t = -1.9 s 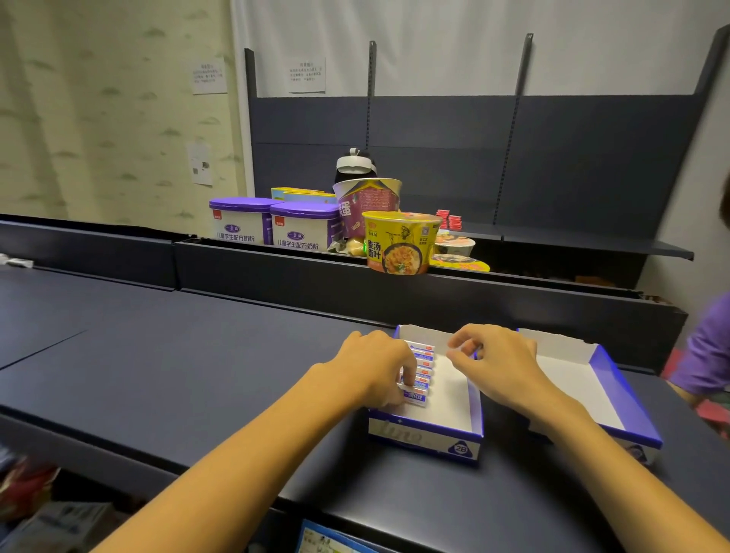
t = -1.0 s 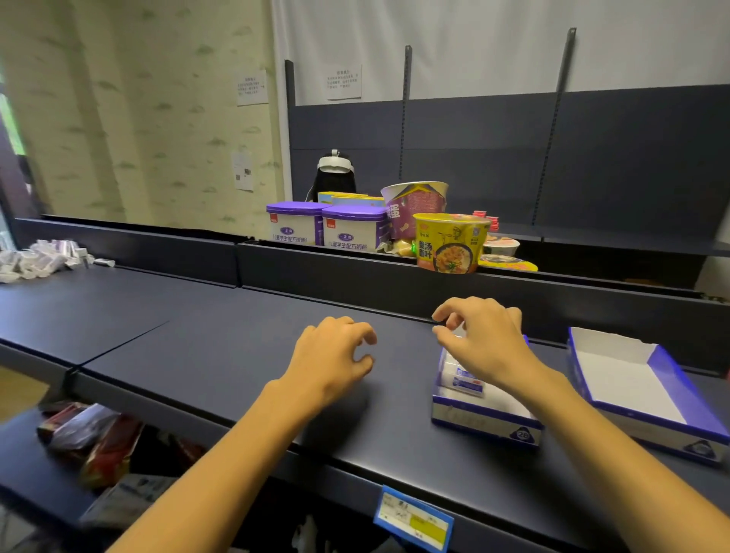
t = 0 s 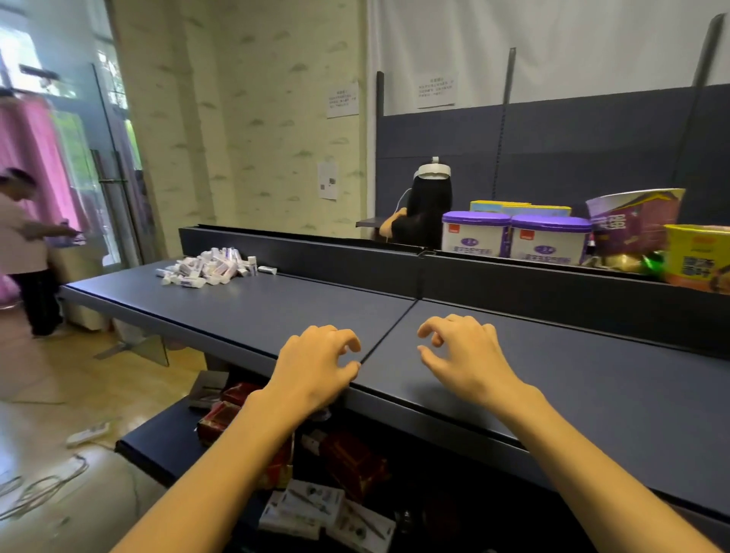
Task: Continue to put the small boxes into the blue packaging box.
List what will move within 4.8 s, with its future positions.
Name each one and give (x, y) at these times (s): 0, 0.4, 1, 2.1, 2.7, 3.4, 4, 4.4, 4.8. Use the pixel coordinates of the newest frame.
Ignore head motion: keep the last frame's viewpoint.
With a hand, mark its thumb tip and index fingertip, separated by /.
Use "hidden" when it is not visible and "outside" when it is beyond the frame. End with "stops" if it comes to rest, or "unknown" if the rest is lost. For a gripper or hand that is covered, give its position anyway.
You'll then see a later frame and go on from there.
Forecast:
small white and blue box: hidden hidden hidden (124, 264) (147, 269) (141, 267) (126, 258) (124, 268) (138, 276)
small white and blue box: hidden hidden hidden hidden (179, 267) (170, 265) (152, 265) (139, 275) (142, 285)
left hand: (363, 356)/(362, 341) (267, 332)/(269, 322) (181, 302)/(186, 294) (126, 279)/(134, 276) (151, 267)/(160, 262) (151, 269)/(154, 266) (132, 257)/(146, 253) (134, 273)/(142, 267) (147, 284)/(160, 271)
right hand: (418, 336)/(417, 325) (326, 321)/(328, 312) (231, 290)/(237, 281) (159, 274)/(167, 269) (173, 269)/(182, 258) (172, 268)/(168, 264) (152, 268)/(152, 262) (138, 275)/(141, 273) (141, 284)/(145, 284)

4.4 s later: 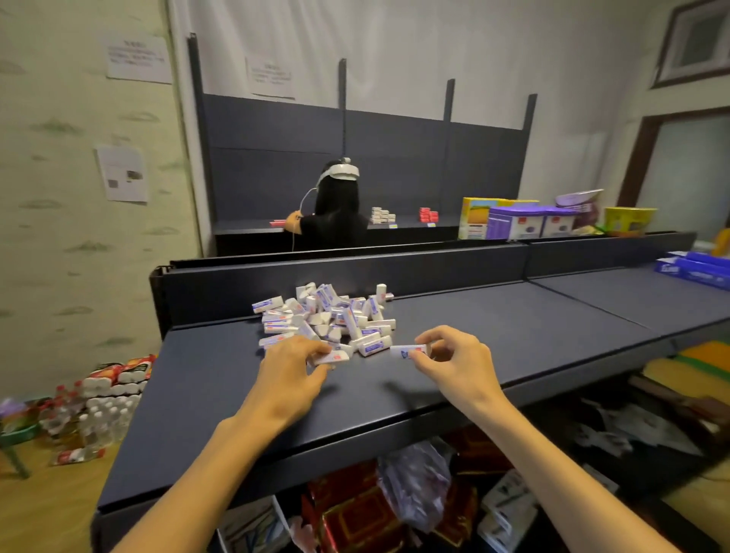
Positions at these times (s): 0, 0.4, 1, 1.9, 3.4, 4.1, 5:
small white and blue box: (331, 357) (407, 352) (560, 339) (617, 292) outside (722, 262) (723, 265)
small white and blue box: (408, 350) (497, 350) (675, 351) (688, 287) outside outside outside
left hand: (327, 363)/(332, 345) (399, 361)/(404, 332) (555, 352)/(542, 330) (616, 303)/(602, 292) (728, 283)/(719, 277) (720, 266)/(710, 260) (718, 269)/(707, 264)
right hand: (407, 350)/(414, 344) (480, 350)/(488, 348) (626, 350)/(632, 348) (650, 298)/(653, 295) outside (727, 269)/(729, 263) (716, 281)/(704, 277)

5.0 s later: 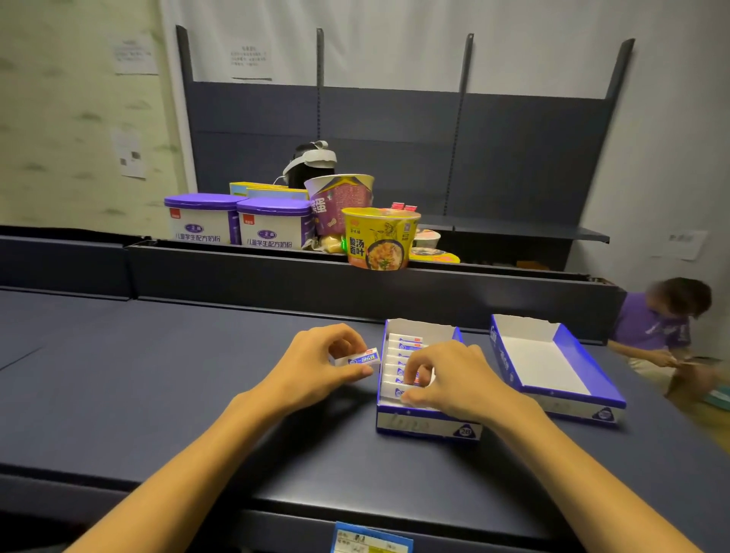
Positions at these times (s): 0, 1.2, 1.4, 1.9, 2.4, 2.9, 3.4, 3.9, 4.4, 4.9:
small white and blue box: (358, 359) (416, 384) (414, 397) (413, 403) (406, 401) hidden hidden hidden hidden hidden
small white and blue box: (397, 391) hidden hidden (415, 394) (415, 394) hidden hidden hidden hidden hidden
left hand: (375, 366)/(366, 348) (426, 388)/(423, 368) (419, 398)/(418, 377) (408, 396)/(411, 382) (379, 345)/(374, 330) (231, 371)/(228, 351) outside outside outside outside
right hand: (394, 393)/(402, 377) (454, 354)/(453, 350) (450, 350)/(451, 347) (450, 350)/(450, 346) (417, 333)/(414, 323) (258, 352)/(259, 330) outside outside outside outside

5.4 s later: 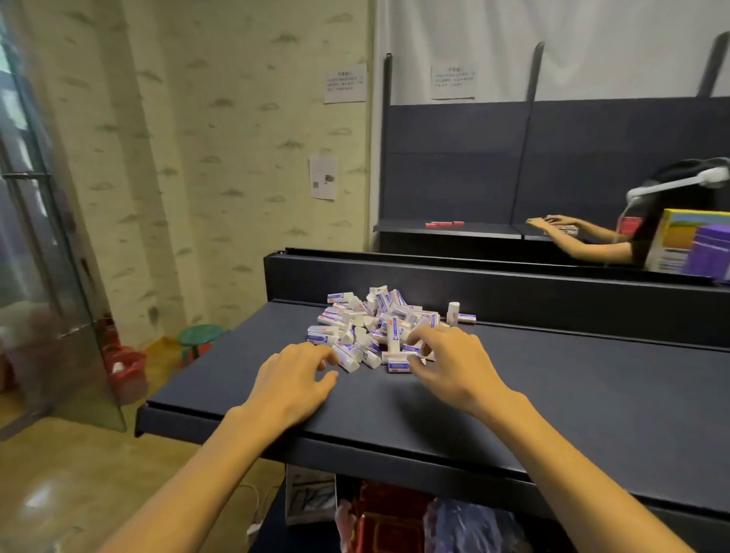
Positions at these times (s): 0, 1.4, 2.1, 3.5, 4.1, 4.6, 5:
small white and blue box: (346, 359) (339, 366) (337, 363) (404, 384) (635, 409) outside outside
small white and blue box: (399, 367) (400, 371) (403, 358) (519, 409) outside outside outside
left hand: (338, 366)/(341, 356) (341, 362)/(342, 351) (341, 363)/(343, 351) (417, 394)/(430, 382) (614, 426)/(668, 401) outside outside
right hand: (409, 350)/(406, 338) (392, 365)/(400, 366) (398, 363)/(399, 347) (502, 422)/(520, 401) outside outside outside

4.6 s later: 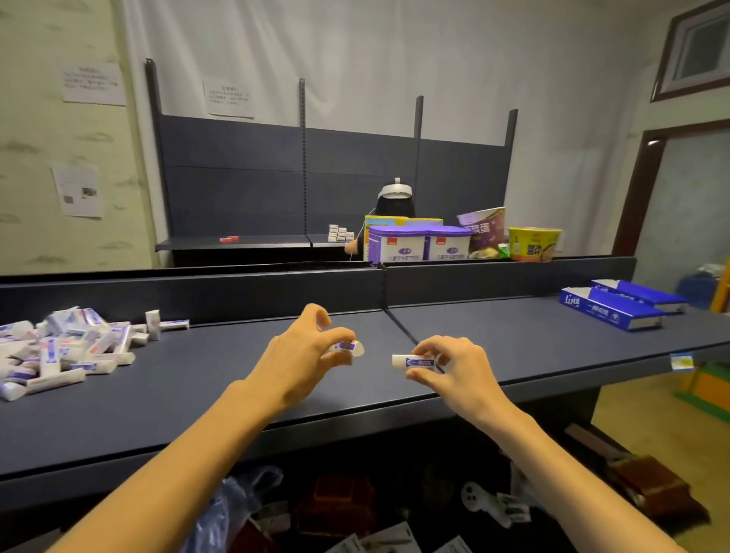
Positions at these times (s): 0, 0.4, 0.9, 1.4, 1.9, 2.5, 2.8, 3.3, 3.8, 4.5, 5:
small white and blue box: (347, 348) (416, 328) (482, 321) (559, 331) (576, 314) (581, 297) (587, 299) (596, 314) (599, 321) (597, 327) (597, 328)
small white and blue box: (413, 361) (477, 329) (546, 319) (644, 315) (648, 301) (633, 290) (640, 289) (635, 295) (623, 293) stops
left hand: (354, 353)/(358, 335) (428, 331)/(426, 316) (505, 318)/(498, 309) (591, 327)/(582, 318) (608, 312)/(596, 304) (617, 294)/(602, 285) (625, 294)/(611, 286) (638, 307)/(622, 301) (638, 308)/(623, 305) (631, 311)/(619, 311) (630, 313)/(620, 313)
right hand: (404, 371)/(411, 355) (470, 337)/(474, 327) (539, 326)/(546, 320) (643, 321)/(637, 310) (643, 306)/(644, 296) (634, 295)/(629, 285) (639, 293)/(633, 286) (638, 299)/(630, 293) (625, 296)/(619, 290) stops

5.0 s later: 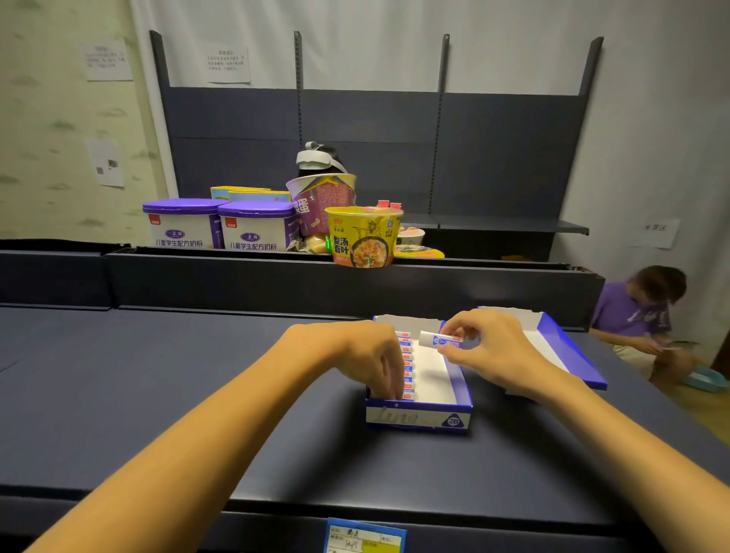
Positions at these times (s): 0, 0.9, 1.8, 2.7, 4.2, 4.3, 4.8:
small white and blue box: (401, 397) (391, 408) (391, 408) (391, 408) hidden hidden hidden
small white and blue box: (440, 341) (429, 329) (422, 336) (420, 338) hidden hidden hidden
left hand: (400, 388)/(405, 383) (390, 311)/(388, 298) (388, 316)/(388, 312) (389, 315)/(387, 307) outside outside outside
right hand: (436, 346)/(440, 334) (420, 325)/(422, 315) (416, 327)/(419, 318) (419, 328)/(419, 321) outside outside outside

